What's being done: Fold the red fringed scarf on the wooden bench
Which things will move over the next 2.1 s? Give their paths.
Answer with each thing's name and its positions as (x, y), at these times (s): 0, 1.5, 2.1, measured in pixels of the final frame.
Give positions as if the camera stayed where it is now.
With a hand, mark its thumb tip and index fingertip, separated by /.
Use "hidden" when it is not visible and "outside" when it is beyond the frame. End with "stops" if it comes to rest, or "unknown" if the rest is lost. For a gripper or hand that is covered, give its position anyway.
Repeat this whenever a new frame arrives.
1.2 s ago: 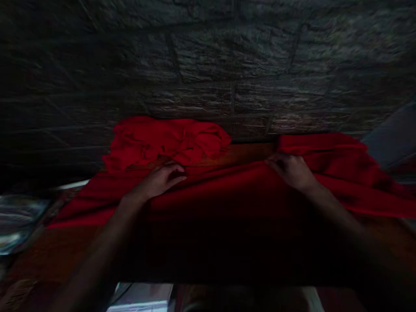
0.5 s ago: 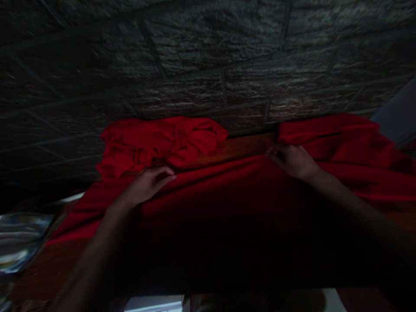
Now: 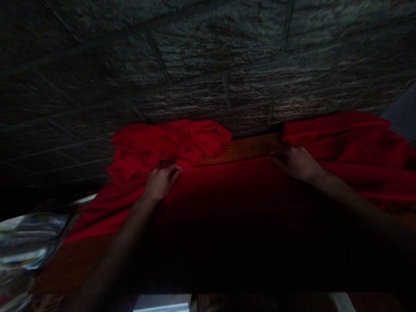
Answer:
left hand: (181, 169)/(182, 171) (182, 168)/(181, 170) (173, 174)/(173, 173)

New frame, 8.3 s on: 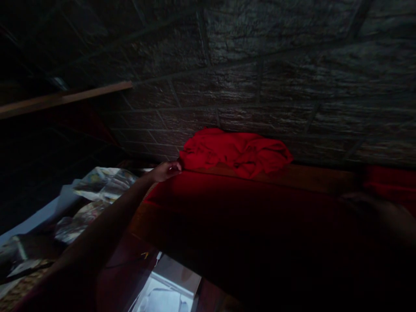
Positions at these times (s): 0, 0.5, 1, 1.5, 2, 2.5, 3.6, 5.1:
red fringed scarf: (276, 221) (277, 221) (272, 217) (266, 207) (265, 211) (268, 206) (266, 205) (273, 206)
left hand: (182, 173)/(181, 173) (182, 170)/(182, 171) (191, 170)/(190, 168) (233, 203)/(247, 199) (302, 212)/(300, 189) (352, 198)/(347, 193) (343, 189)/(341, 190) (366, 219)/(368, 199)
right hand: (347, 203)/(338, 201) (344, 201)/(337, 201) (340, 198)/(335, 198) (392, 216)/(370, 200) outside outside outside outside

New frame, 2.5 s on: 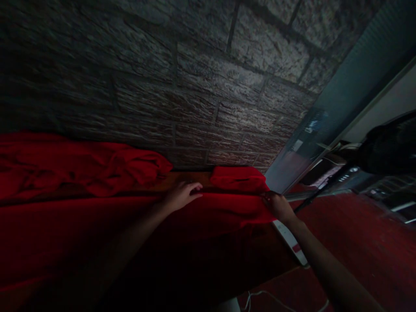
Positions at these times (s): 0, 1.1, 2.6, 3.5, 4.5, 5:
red fringed scarf: (140, 225) (143, 225) (151, 223) (157, 220) stops
left hand: (202, 194)/(202, 191) (198, 189)/(199, 190) (207, 206)/(210, 192) (207, 205)/(211, 192) (207, 201)/(209, 189) (198, 188)/(199, 191)
right hand: (263, 198)/(259, 196) (263, 187)/(260, 187) (267, 185)/(265, 188) (264, 184)/(267, 189) (257, 177)/(260, 182) (247, 182)/(247, 181)

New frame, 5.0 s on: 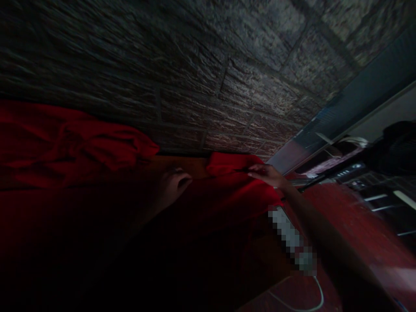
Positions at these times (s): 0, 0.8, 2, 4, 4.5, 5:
red fringed scarf: (133, 217) (132, 214) (117, 219) (135, 219) (144, 224) (135, 223)
left hand: (191, 179)/(192, 181) (192, 180)/(186, 183) (190, 180)/(184, 179) (193, 220)/(195, 195) (190, 219)/(187, 192) (152, 192)/(156, 183)
right hand: (250, 175)/(248, 172) (237, 174)/(235, 172) (264, 218)/(249, 205) unknown

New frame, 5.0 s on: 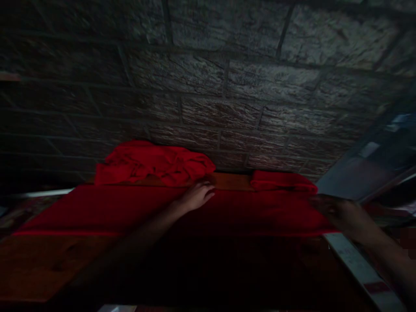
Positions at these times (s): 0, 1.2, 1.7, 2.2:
red fringed scarf: (205, 214) (206, 216) (207, 223) (207, 223)
right hand: (292, 199)/(287, 198) (235, 193)/(234, 195) (235, 196)/(233, 195) (237, 193)/(235, 193)

